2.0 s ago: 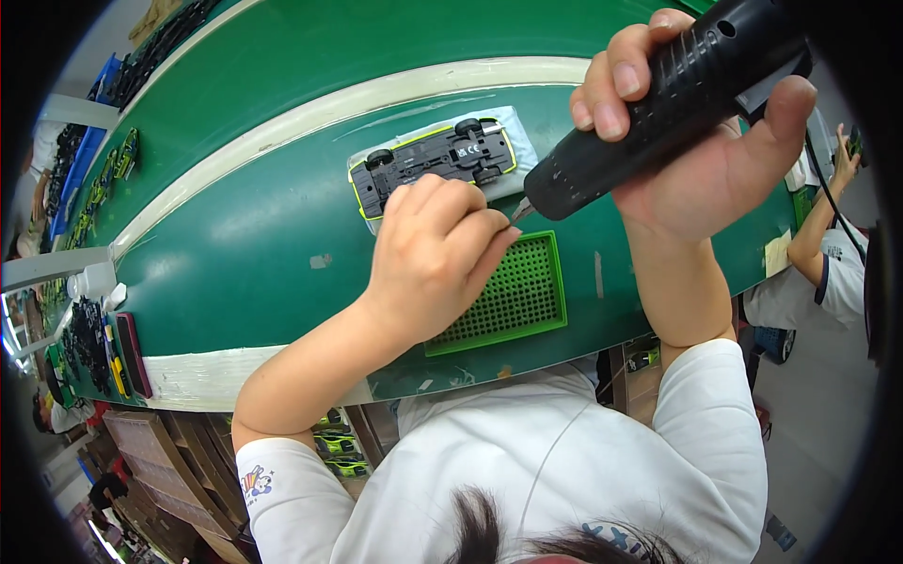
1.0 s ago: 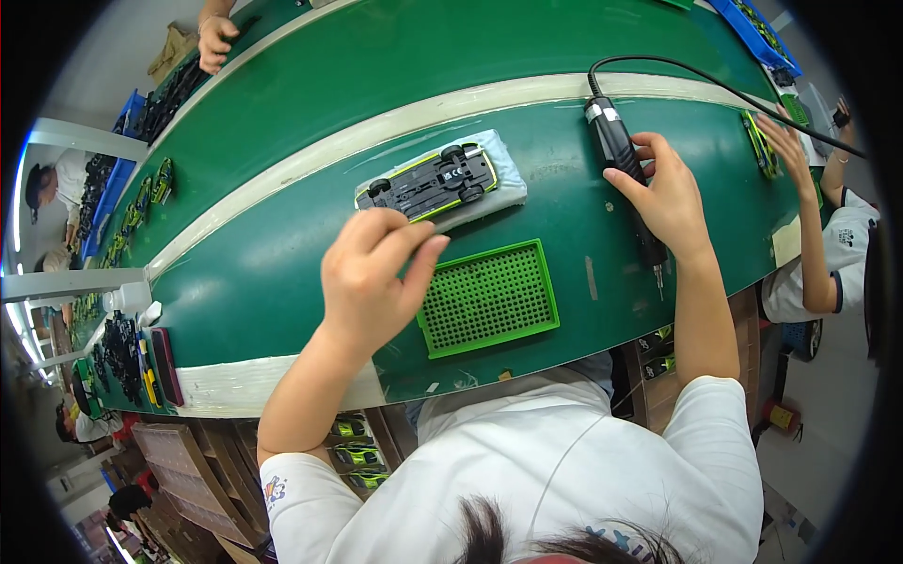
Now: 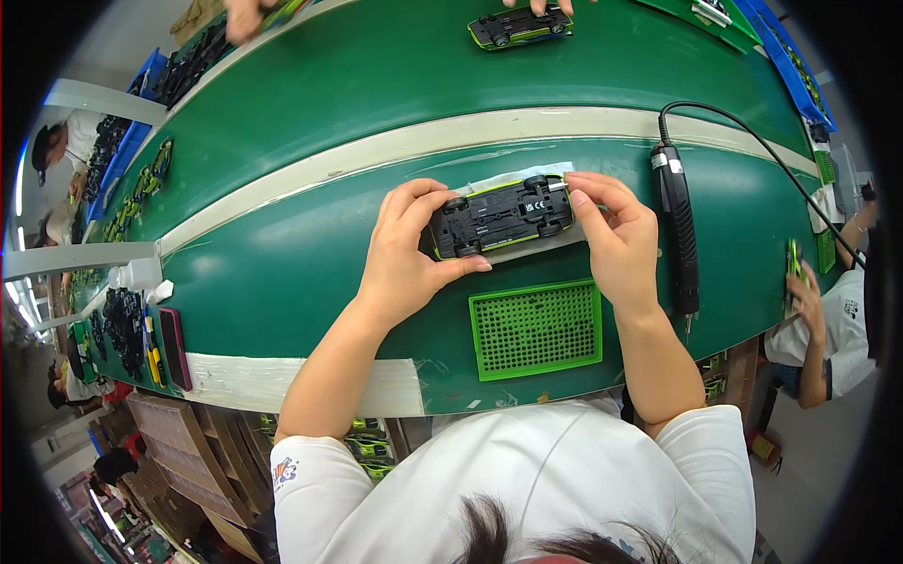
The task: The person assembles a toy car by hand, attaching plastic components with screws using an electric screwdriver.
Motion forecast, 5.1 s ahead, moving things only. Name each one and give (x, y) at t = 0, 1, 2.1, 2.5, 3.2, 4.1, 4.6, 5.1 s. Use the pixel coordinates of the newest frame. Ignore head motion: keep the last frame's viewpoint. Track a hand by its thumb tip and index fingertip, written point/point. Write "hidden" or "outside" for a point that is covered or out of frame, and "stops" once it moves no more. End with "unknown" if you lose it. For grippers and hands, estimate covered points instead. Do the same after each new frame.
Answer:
lime green toy car body: (501, 219) (508, 218) (503, 218) (502, 219) (504, 218) (500, 217) (521, 205) (521, 205)
black chassis base plate: (501, 217) (509, 216) (415, 182) (343, 228) stops
black plastic car interior: hidden hidden (505, 217) (505, 217) (505, 217) (506, 215) (510, 216) (507, 255)
metal axle with two black wheels: (542, 206) (545, 207) (548, 208) (548, 206) (624, 199) stops
metal axle with two black wheels: (460, 228) hidden (462, 226) (462, 226) (406, 259) hidden hidden hidden
left hand: (481, 266)/(453, 200) (503, 247)/(488, 190) (429, 227)/(375, 164) (356, 256)/(307, 220) (427, 296)/(391, 223) (456, 240)/(456, 210) (444, 250)/(441, 217) (487, 268)/(479, 230)
right hand: (572, 193)/(564, 181) (569, 188)/(567, 178) (573, 111)/(579, 98) (546, 239)/(527, 156) (593, 228)/(590, 154) (551, 240)/(541, 167) (593, 250)/(582, 151) (555, 232)/(538, 204)

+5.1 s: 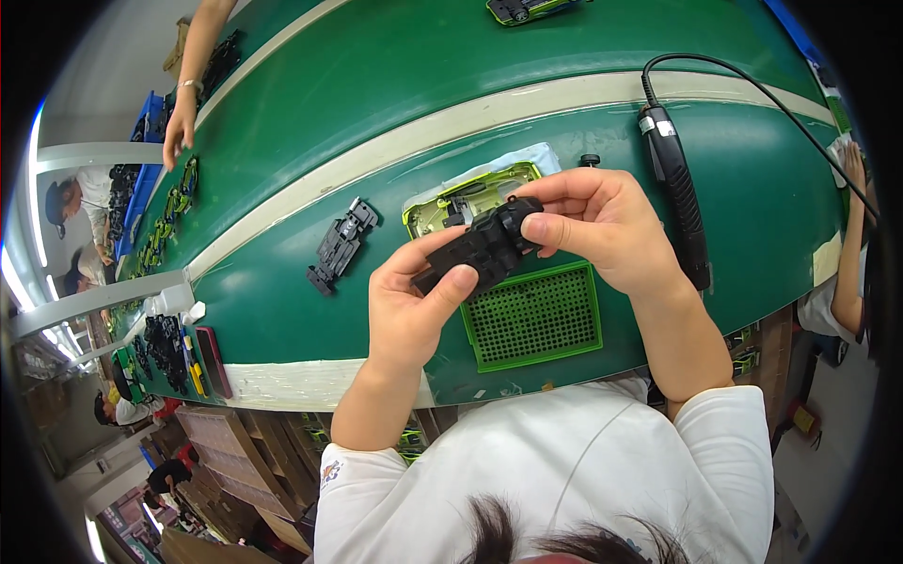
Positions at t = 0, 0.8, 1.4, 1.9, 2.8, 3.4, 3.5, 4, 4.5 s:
lime green toy car body: (473, 203) (473, 203) (473, 203) (473, 203) (486, 205) (484, 201) (485, 202) (487, 206) (490, 210)
black plastic car interior: (480, 251) (477, 255) (475, 250) (479, 245) (489, 205) (492, 204) stops
left hand: (459, 267)/(457, 227) (454, 268)/(471, 242) (451, 265)/(468, 237) (486, 280)/(456, 215) (491, 235)/(469, 177) (479, 241)/(485, 203) (478, 242)/(485, 205) (477, 239)/(468, 203) (478, 240)/(474, 207)
right hand: (522, 223)/(506, 195) (521, 221)/(502, 205) (513, 218)/(500, 207) (511, 215)/(503, 202) (584, 142)/(575, 126) (536, 211)/(531, 180) (533, 205)/(532, 172) (533, 216)/(534, 183) (526, 207)/(537, 174)

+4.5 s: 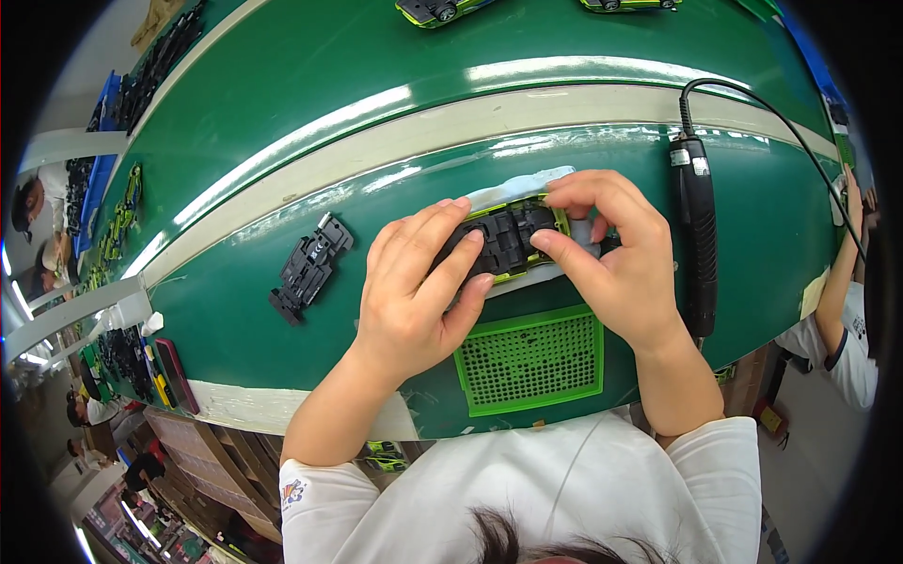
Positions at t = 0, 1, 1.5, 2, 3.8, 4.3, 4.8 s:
black chassis base plate: (310, 268) (310, 268) (310, 268) (310, 268) (310, 266) (470, 269) (492, 252)
metal axle with two black wheels: hidden (615, 214) (596, 221) (566, 228) (534, 232) stops
left hand: (477, 273)/(477, 237) (267, 279)/(252, 250) (462, 315)/(453, 268) (482, 324)/(468, 263) (333, 286)/(281, 236) (457, 306)/(422, 212) (477, 288)/(464, 195)
right hand: (540, 242)/(559, 204) (614, 238)/(614, 183) (595, 252)/(606, 171) (576, 262)/(578, 176) (580, 246)/(585, 173) (594, 232)/(607, 169) (585, 242)/(602, 184)

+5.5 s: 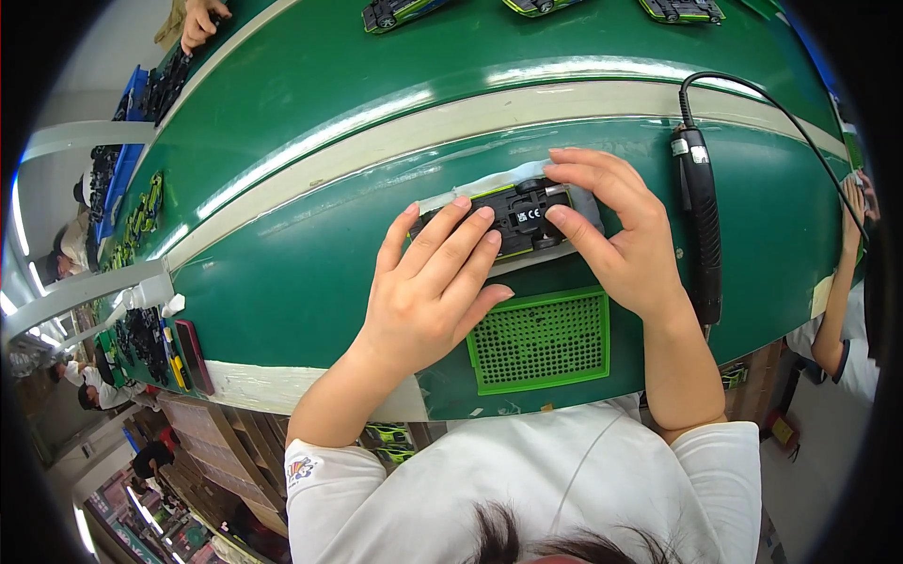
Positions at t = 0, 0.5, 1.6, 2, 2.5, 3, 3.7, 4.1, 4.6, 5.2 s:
black electric screwdriver: (703, 221) (703, 221) (703, 221) (703, 221) (703, 221) (703, 221) (695, 233) (709, 211) (809, 315) (673, 379)
right hand: (554, 213)/(553, 174) (540, 208)/(546, 175) (543, 213)/(551, 161) (551, 248)/(525, 171) (550, 212)/(555, 144) (521, 289)/(548, 174) (673, 184)/(700, 132) (685, 220)/(698, 196) unknown

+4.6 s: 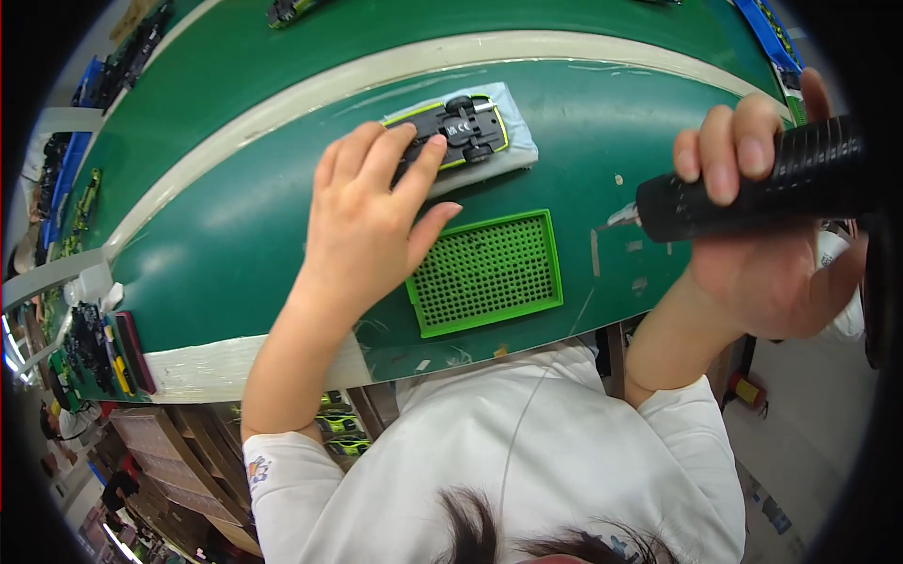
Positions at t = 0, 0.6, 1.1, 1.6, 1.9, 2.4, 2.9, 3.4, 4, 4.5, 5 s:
black electric screwdriver: (762, 183) (667, 248) (653, 265) (660, 259) (643, 248) (609, 242) (616, 247) (642, 248) (670, 259) (703, 76) (651, 56)
lime green toy car body: (437, 142) (437, 142) (437, 142) (437, 142) (437, 142) (437, 142) (437, 142) (437, 142) (437, 142) (422, 152) (420, 152)
black chassis base plate: (437, 140) (437, 140) (437, 140) (437, 140) (437, 140) (437, 140) (437, 140) (437, 140) (437, 140) (422, 151) (419, 151)
left hand: (440, 207)/(435, 145) (420, 191)/(442, 143) (424, 194)/(434, 149) (423, 180)/(447, 135) (589, 425)/(668, 101) (571, 357)/(614, 218) (556, 348)/(609, 210) (382, 186)/(408, 152) (418, 197)/(435, 157) (419, 211)/(424, 173) (414, 217)/(423, 177)

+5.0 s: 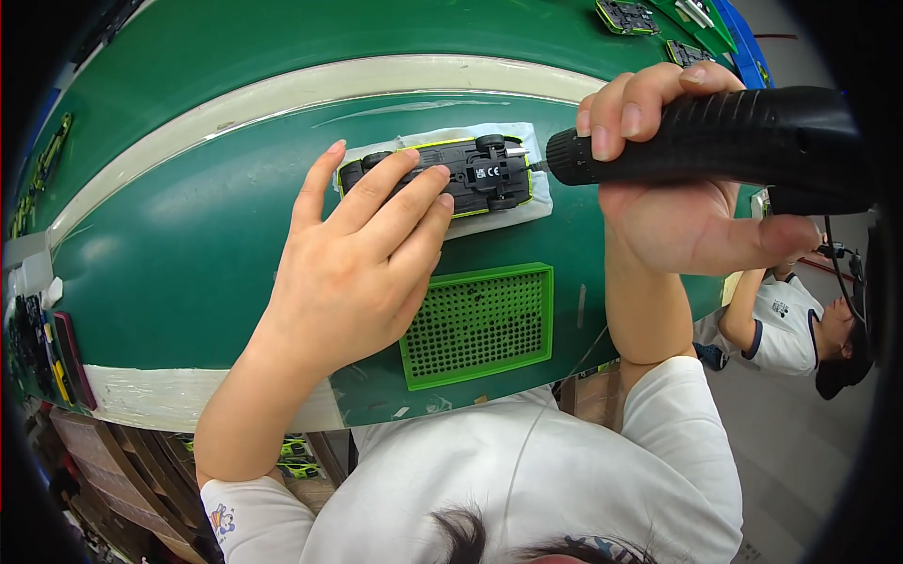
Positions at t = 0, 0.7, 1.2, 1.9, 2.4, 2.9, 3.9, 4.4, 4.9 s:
black electric screwdriver: (705, 141) (706, 161) (603, 335) (573, 332) (563, 327) (604, 280) (441, 107) (568, 100) (850, 292)
lime green toy car body: (435, 179) (446, 181) (419, 191) (419, 191) (419, 191) (419, 191) (441, 196) (456, 186) (323, 207)
black chassis base plate: (435, 178) (445, 180) (418, 192) (418, 192) (418, 192) (418, 192) (439, 200) (455, 191) (332, 204)
metal axle with two black wheels: (495, 172) (505, 177) (455, 197) (455, 197) (455, 197) (455, 197) hidden hidden hidden
metal axle with two black wheels: (383, 195) (383, 195) (383, 195) (383, 195) (383, 195) (383, 195) (414, 195) (426, 188) hidden
left hand: (414, 254)/(435, 210) (421, 247)/(452, 205) (380, 229)/(434, 182) (309, 180)/(332, 114) (307, 189)/(322, 141) (330, 202)/(347, 124) (406, 231)/(391, 152) (407, 226)/(393, 154) (325, 231)/(265, 124)
right hand: (811, 311)/(702, 68) (801, 307)/(687, 117) (724, 490)/(631, 317) (699, 447)/(503, 283) (687, 450)/(489, 291) (756, 460)/(602, 246) (834, 355)/(288, 63) (782, 295)/(365, 72) unknown

